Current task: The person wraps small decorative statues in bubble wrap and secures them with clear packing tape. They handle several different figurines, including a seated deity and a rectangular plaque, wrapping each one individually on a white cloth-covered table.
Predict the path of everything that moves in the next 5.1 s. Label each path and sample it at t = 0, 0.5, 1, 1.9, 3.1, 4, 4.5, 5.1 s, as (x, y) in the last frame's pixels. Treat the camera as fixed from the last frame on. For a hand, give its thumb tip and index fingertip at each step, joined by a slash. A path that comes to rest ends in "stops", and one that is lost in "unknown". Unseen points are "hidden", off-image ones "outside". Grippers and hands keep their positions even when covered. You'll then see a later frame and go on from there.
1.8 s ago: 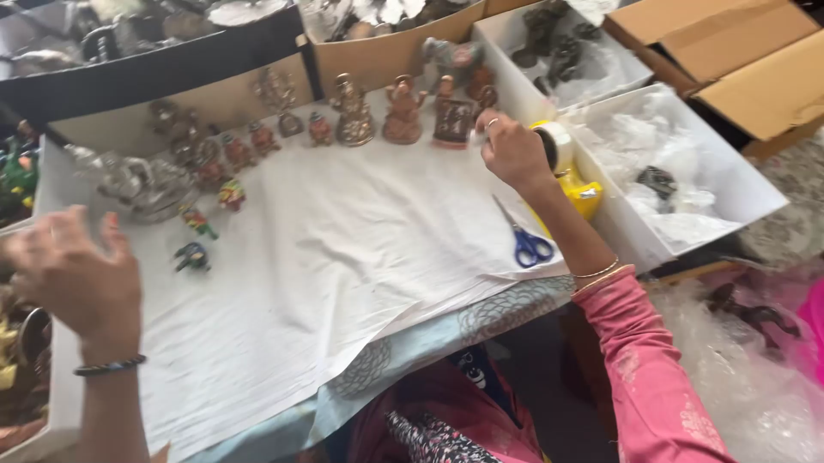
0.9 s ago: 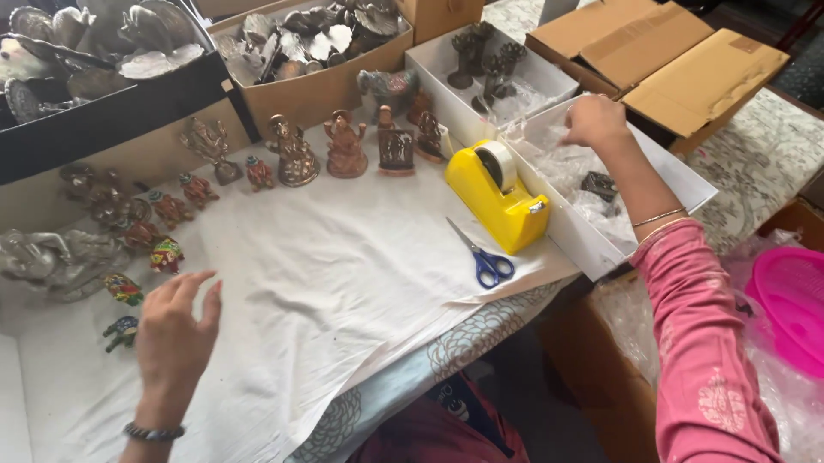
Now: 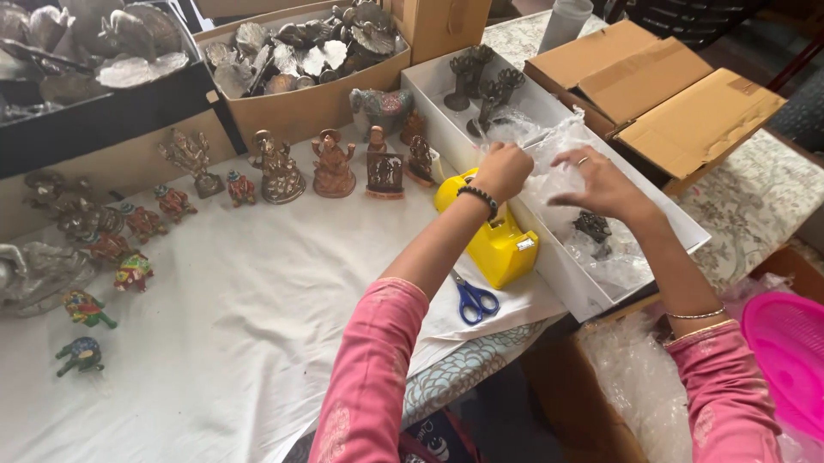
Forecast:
small multicolored elephant figurine: (133, 271) (133, 271) (133, 271) (133, 271) (133, 271) (133, 271) (140, 254) (297, 266)
small piece of bubble wrap: (547, 161) (410, 140) (274, 240) (232, 274) (269, 303) (240, 295) (253, 291) (303, 296)
left hand: (517, 177)/(519, 174) (397, 133)/(393, 132) (264, 263)/(269, 264) (247, 285)/(251, 289) (219, 295)/(223, 310) (300, 305)/(290, 290) (299, 313)/(312, 297) (291, 329)/(294, 309)
right hand: (551, 204)/(555, 164) (549, 186)/(554, 141) (299, 253)/(294, 214) (261, 287)/(251, 274) (289, 296)/(291, 268) (151, 283)/(101, 269) (140, 271)/(120, 249) (295, 262)/(283, 262)

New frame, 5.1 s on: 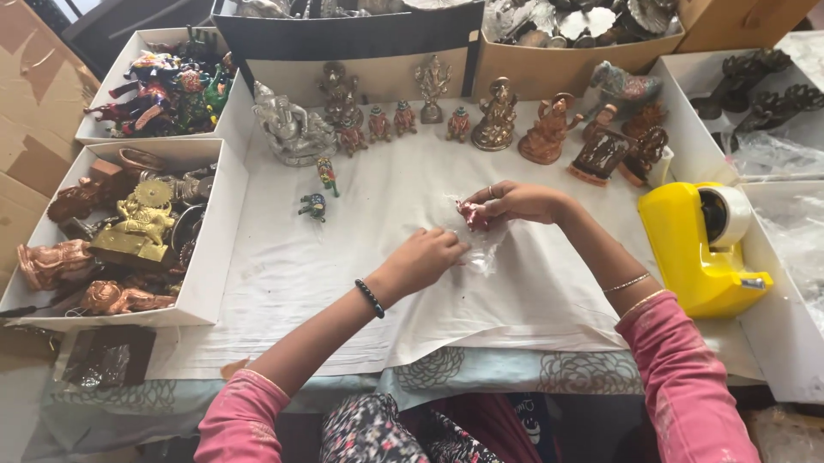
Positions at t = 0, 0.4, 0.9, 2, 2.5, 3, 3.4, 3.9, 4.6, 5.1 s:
small multicolored elephant figurine: (472, 215) (477, 218) (468, 241) (472, 236) (466, 238) (478, 245) stops
left hand: (454, 263)/(463, 249) (448, 275)/(436, 263) (467, 275)/(467, 258) (452, 221)/(439, 219) (443, 214)/(439, 220) (469, 255)/(471, 233) (468, 251)/(468, 232) (464, 249)/(471, 232) (471, 237)/(476, 216) (462, 249)/(467, 246)
right hand: (480, 209)/(465, 206) (483, 212)/(465, 207) (467, 236)/(466, 228) (496, 225)/(492, 213) (490, 223)/(492, 221) (487, 220)/(496, 218) (482, 218)/(478, 209) (487, 211)/(475, 199) (483, 226)/(475, 216) (499, 267)/(482, 255)

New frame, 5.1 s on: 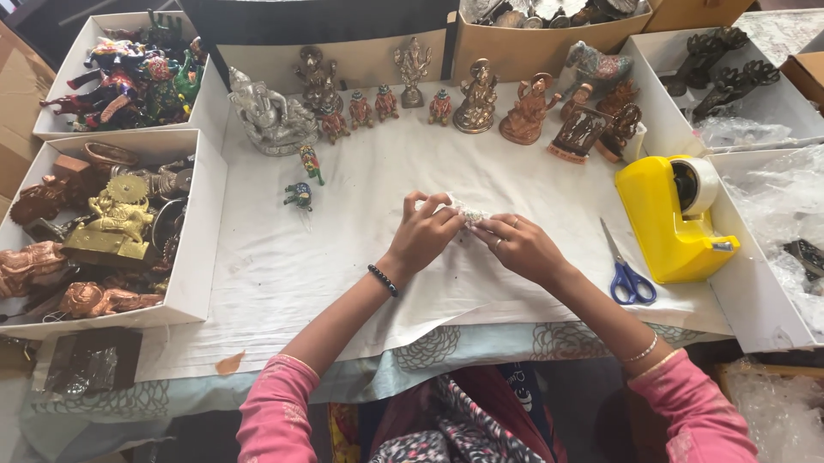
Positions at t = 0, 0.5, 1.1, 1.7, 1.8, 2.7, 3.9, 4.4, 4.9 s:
strip of clear tape: hidden hidden hidden (725, 233) (719, 247) (719, 249) (721, 251) (716, 245) (611, 231)
right hand: (491, 240)/(474, 229) (748, 238)/(758, 234) (709, 241)/(721, 238) (741, 245)/(757, 227) (739, 251)/(761, 240) (725, 269)/(738, 251) (735, 268)/(746, 250) (719, 262)/(736, 244) (695, 268)/(692, 270)

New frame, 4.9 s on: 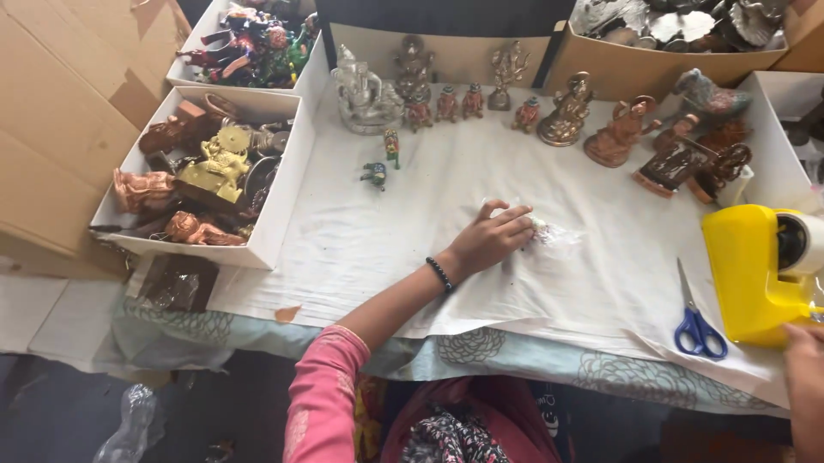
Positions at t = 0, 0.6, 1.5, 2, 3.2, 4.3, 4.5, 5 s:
small multicolored elephant figurine: (538, 233) (539, 223) (544, 226) (543, 227) (545, 219) (539, 214) (544, 213) (540, 225)
small piece of bubble wrap: (545, 233) (538, 225) (547, 228) (539, 225) (548, 207) (542, 204) (548, 210) (544, 220)
strip of clear tape: (702, 277) (554, 227) (549, 242) hidden hidden hidden hidden hidden
left hand: (520, 239)/(528, 234) (521, 243)/(535, 234) (522, 245)/(553, 230) (521, 249)/(551, 244) (528, 267)/(539, 235) (539, 231)/(518, 209) (542, 232)/(529, 200) (529, 242)/(535, 227)
right hand: (791, 339)/(786, 340) (629, 237)/(593, 220) (623, 255)/(595, 241) (629, 253)/(601, 226) (548, 247)/(548, 240) (551, 229)/(574, 192) (545, 237)/(571, 190) (562, 230)/(574, 212)

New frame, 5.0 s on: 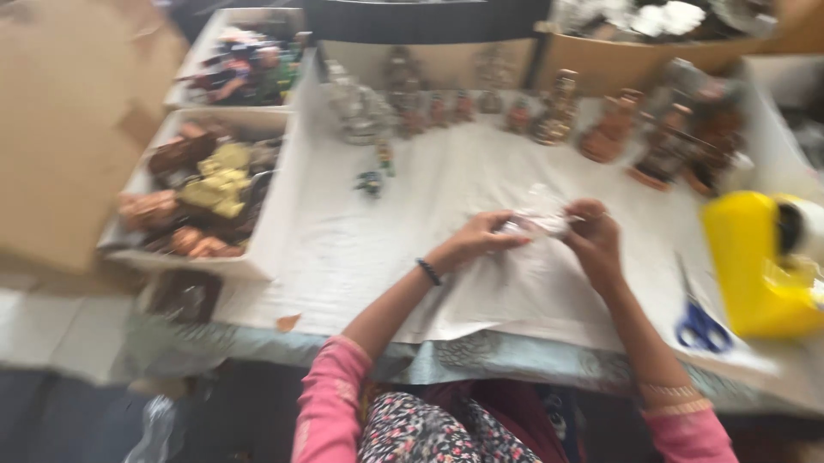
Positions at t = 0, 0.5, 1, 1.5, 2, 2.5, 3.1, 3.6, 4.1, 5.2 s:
small multicolored elephant figurine: (534, 224) (505, 223) (510, 228) (503, 229) (500, 227) (492, 211) (502, 221) (500, 230) (489, 224) (490, 227)
small piece of bubble wrap: (538, 219) (511, 219) (515, 225) (506, 227) (504, 226) (494, 204) (503, 218) (505, 228) (490, 222) (491, 225)
left hand: (523, 241)/(529, 226) (496, 242)/(511, 228) (502, 249)/(514, 223) (497, 253)/(512, 223) (499, 241)/(510, 214) (498, 230)/(499, 196) (499, 247)/(509, 214) (500, 253)/(511, 222) (496, 236)/(501, 205) (480, 231)/(496, 202)
right hand: (557, 228)/(568, 209) (545, 211)/(539, 205) (526, 220)/(513, 224) (510, 232)/(498, 228) (511, 231)/(505, 211) (508, 232)/(517, 208) (521, 227)/(512, 205) (534, 216)/(528, 214) (509, 238)/(504, 226) (498, 247)/(493, 224)

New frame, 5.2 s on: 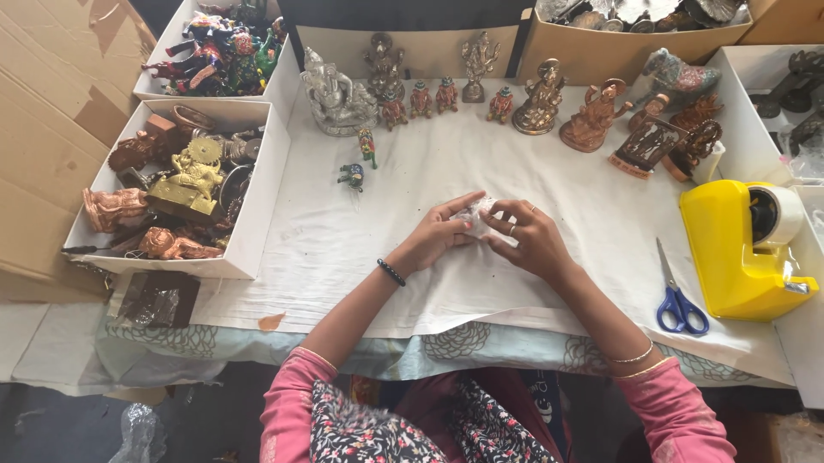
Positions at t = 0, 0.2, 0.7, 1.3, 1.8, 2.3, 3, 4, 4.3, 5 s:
small multicolored elephant figurine: (478, 220) (478, 220) (477, 206) (512, 199) (480, 210) (400, 169) hidden hidden hidden hidden
small piece of bubble wrap: (479, 217) (480, 217) (479, 205) (509, 198) (481, 207) (401, 169) (308, 146) (369, 115) (485, 94) (636, 66)
left hand: (468, 224)/(483, 194) (465, 222)/(478, 191) (463, 214)/(475, 183) (486, 219)/(492, 200) (479, 226)/(485, 183) (403, 181)/(396, 157) (326, 149)/(280, 136) (389, 125)/(353, 100) (497, 111)/(477, 73) (627, 67)/(625, 60)
right hand: (486, 240)/(481, 217) (477, 247)/(476, 214) (480, 241)/(475, 208) (535, 189)/(521, 193) (501, 208)/(498, 209) (504, 205)/(489, 209) (502, 207)/(491, 210) (493, 219)/(484, 218) stops

